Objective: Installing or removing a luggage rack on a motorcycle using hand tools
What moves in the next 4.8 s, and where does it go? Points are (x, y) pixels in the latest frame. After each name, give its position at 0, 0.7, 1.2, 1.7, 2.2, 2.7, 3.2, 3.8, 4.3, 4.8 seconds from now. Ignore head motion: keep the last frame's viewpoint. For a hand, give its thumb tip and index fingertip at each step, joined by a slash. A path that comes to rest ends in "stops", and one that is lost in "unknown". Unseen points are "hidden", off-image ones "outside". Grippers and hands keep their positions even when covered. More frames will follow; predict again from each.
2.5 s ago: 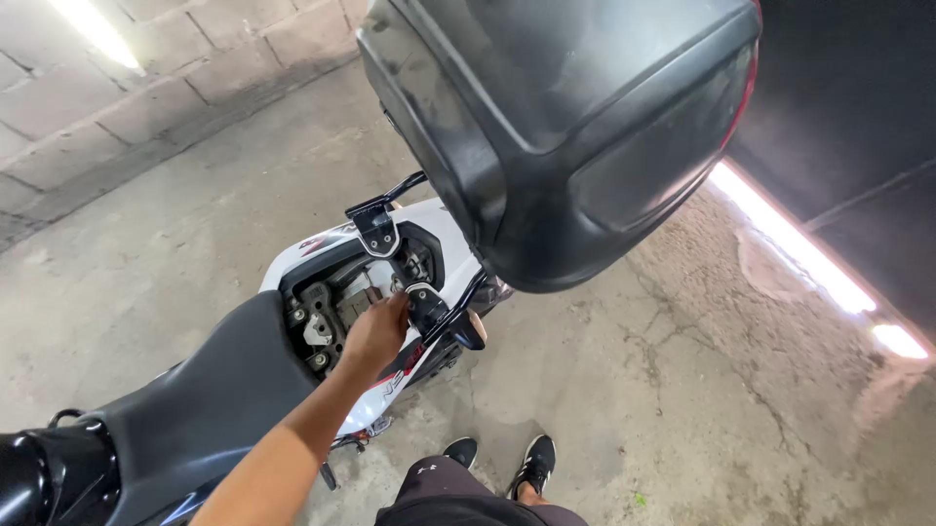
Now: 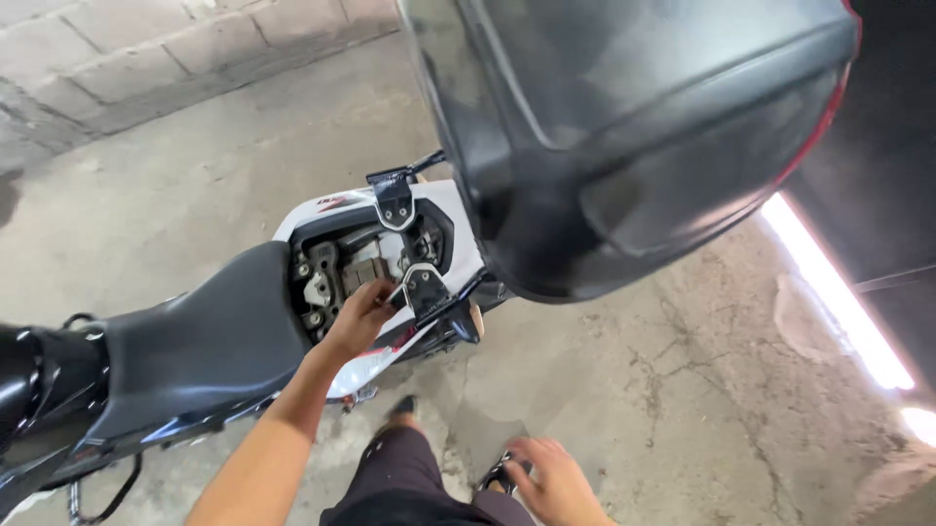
metal L-shaped hex key: hidden hidden hidden (389, 291) (391, 296) (395, 291) (406, 302) (427, 294) (429, 273) (422, 282)
left hand: (391, 304)/(394, 298) (399, 238)/(426, 256) (402, 233)/(417, 273) (412, 209)/(418, 229) (410, 213)/(415, 220) (388, 255)/(404, 263) (401, 287)/(405, 287) (400, 269)/(406, 274) (395, 257)/(403, 260) (385, 201)/(389, 202)
right hand: (505, 466)/(507, 453) (381, 269)/(382, 270) unknown

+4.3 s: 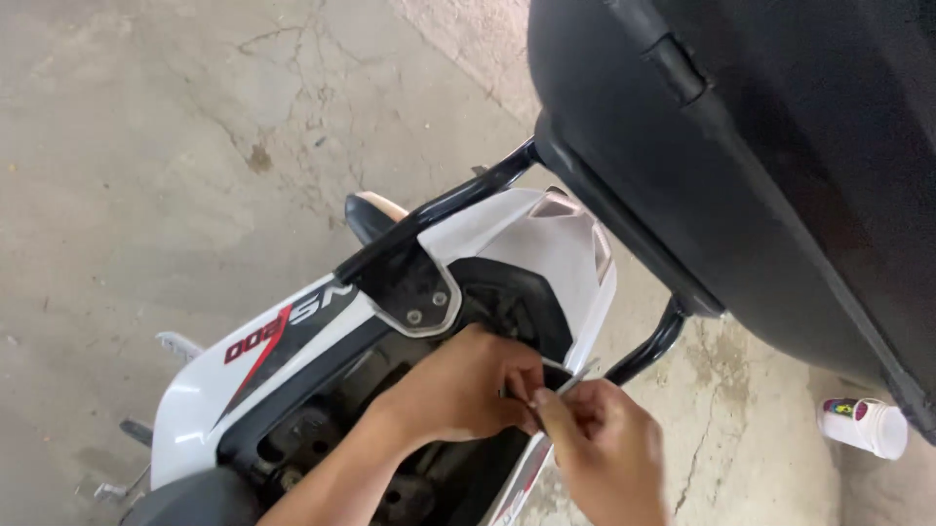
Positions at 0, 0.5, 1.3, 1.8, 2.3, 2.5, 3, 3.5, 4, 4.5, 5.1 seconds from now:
metal L-shaped hex key: (570, 384) (562, 402) (549, 429) (554, 417) (558, 404) (527, 405) (578, 402) (644, 464) outside outside (730, 518)
left hand: (508, 398)/(531, 400) (492, 348)/(503, 347) (519, 416)/(545, 417) (467, 412)/(458, 434) (497, 460)/(482, 481) (524, 428)/(528, 384) (542, 416)/(553, 411) (509, 439)/(531, 426) (557, 441)/(536, 402) (560, 399)/(517, 419) (553, 412)/(515, 389)
right hand: (537, 390)/(563, 409) (473, 443)/(465, 423) (510, 475)/(534, 451) (442, 422)/(469, 414) (561, 447)/(576, 414) (525, 414)/(548, 415) (620, 434)/(619, 391) outside outside outside (766, 519)/(737, 518)

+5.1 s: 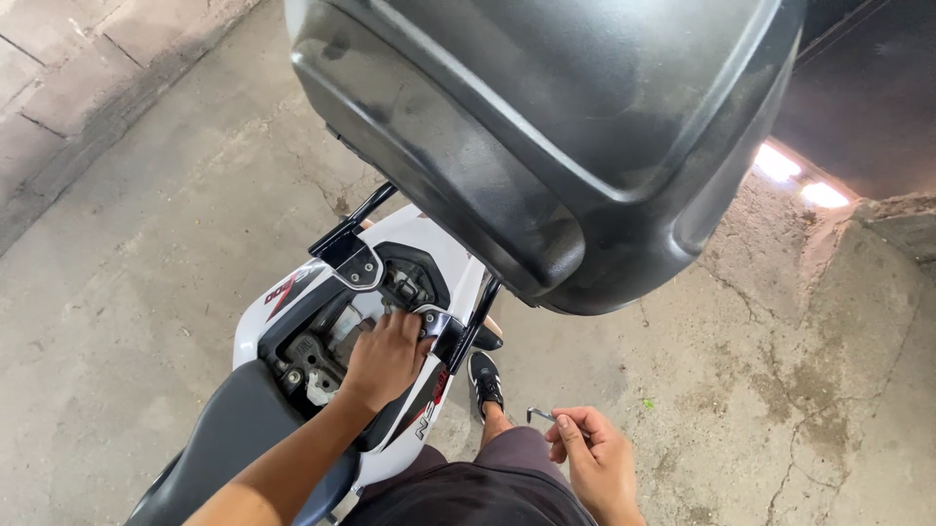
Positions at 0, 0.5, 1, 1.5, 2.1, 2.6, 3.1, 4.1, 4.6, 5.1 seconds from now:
metal L-shaped hex key: (543, 415) (537, 412) (543, 414) (541, 415) (542, 417) (552, 418) (549, 416) (558, 410) (541, 425) (482, 413)
left hand: (434, 341)/(414, 326) (436, 339)/(414, 328) (432, 334)/(419, 340) (428, 331)/(416, 337) (428, 326)/(415, 336) (425, 334)/(414, 334) (412, 339)/(416, 332) (431, 328)/(411, 346) (391, 323)/(405, 318) (399, 343)/(418, 339)
right hand: (565, 415)/(552, 418) (559, 413)/(547, 416) (565, 415)/(553, 418) (563, 416)/(550, 419) (565, 421)/(553, 422) (574, 423)/(561, 427) (572, 417)/(559, 421) (579, 414)/(566, 417) (557, 425)/(555, 423) (502, 416)/(494, 418)

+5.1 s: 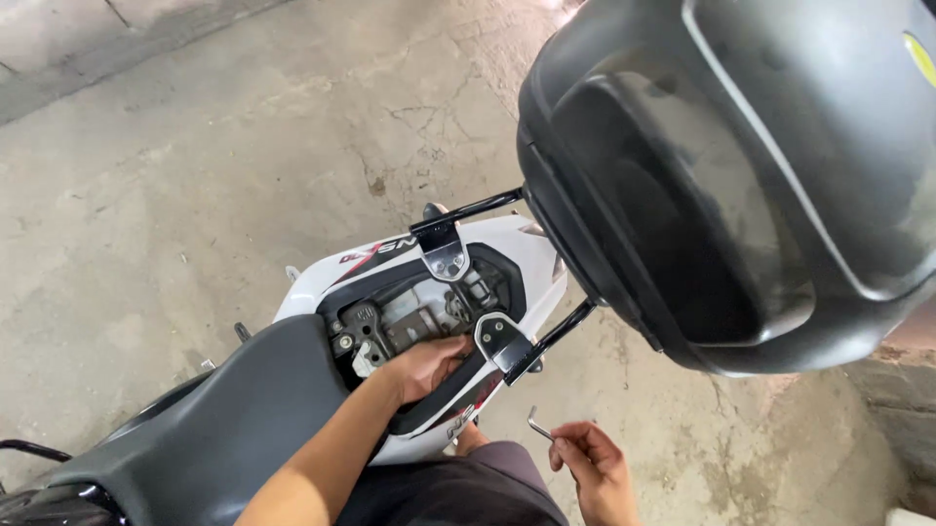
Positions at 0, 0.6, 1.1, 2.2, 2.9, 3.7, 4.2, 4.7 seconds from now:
metal L-shaped hex key: (540, 428) hidden hidden hidden (497, 338) (502, 341) (495, 339) hidden
left hand: (465, 339)/(478, 340) (478, 346)/(486, 340) (486, 344)/(486, 337) (480, 346)/(486, 337) (484, 359)/(500, 338) (467, 377)/(504, 338) (446, 378)/(485, 340) (460, 378)/(494, 344)
right hand: (560, 437)/(550, 436) (499, 358)/(495, 366) (479, 335)/(503, 341) (478, 337)/(502, 350) (487, 344)/(498, 341) (504, 350)/(508, 343) (492, 324)/(491, 350) (496, 336)/(499, 351)

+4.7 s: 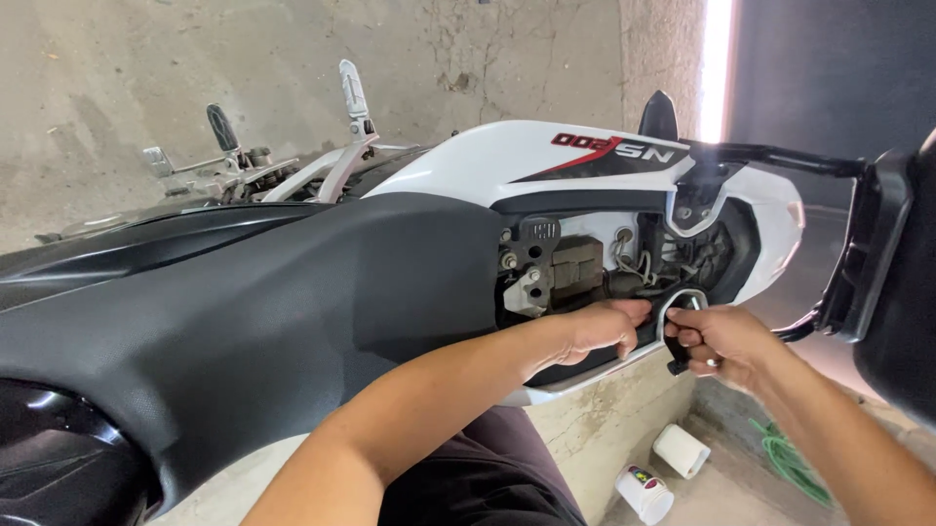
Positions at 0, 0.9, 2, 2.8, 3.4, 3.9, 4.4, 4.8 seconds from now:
left hand: (629, 351)/(656, 316) (618, 358)/(654, 305) (624, 356)/(655, 308) (618, 358)/(652, 308) (620, 356)/(647, 304) (617, 357)/(645, 306) (615, 362)/(655, 312) (606, 360)/(643, 308)
right hand: (665, 309)/(670, 330) (662, 323)/(676, 340) (670, 301)/(673, 334) (663, 317)/(690, 341) (676, 298)/(672, 338) (667, 313)/(676, 334) (670, 305)/(672, 345) (672, 329)/(675, 331)

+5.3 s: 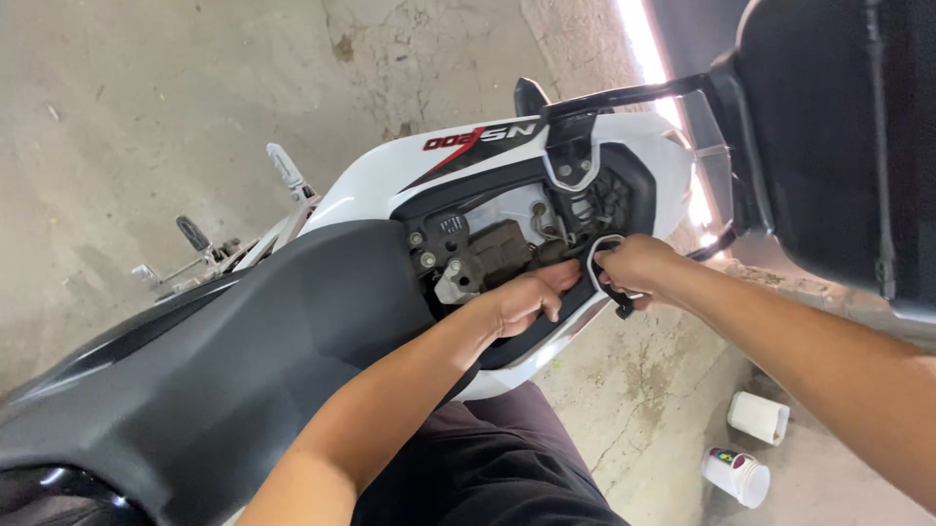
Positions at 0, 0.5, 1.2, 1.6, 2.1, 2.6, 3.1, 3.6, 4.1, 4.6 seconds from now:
metal L-shaped hex key: hidden hidden hidden (701, 297) (682, 349) (668, 356) (657, 346) (646, 344) (651, 350) (652, 354)
left hand: (555, 321)/(585, 259) (556, 317)/(589, 258) (597, 279)/(604, 279) (570, 265)/(580, 272) (577, 270)/(589, 269) (571, 274)/(572, 261) (578, 268)/(575, 265) (563, 271)/(565, 268) (574, 270)/(578, 270) (571, 267)/(574, 278)
right hand: (592, 255)/(604, 282) (599, 266)/(603, 272) (624, 272)/(612, 270) (695, 307)/(687, 320) (681, 350)/(679, 367) (666, 356)/(659, 369) (651, 349)/(650, 366) (642, 346)/(636, 357) (644, 353)/(644, 369) (645, 353)/(644, 368)

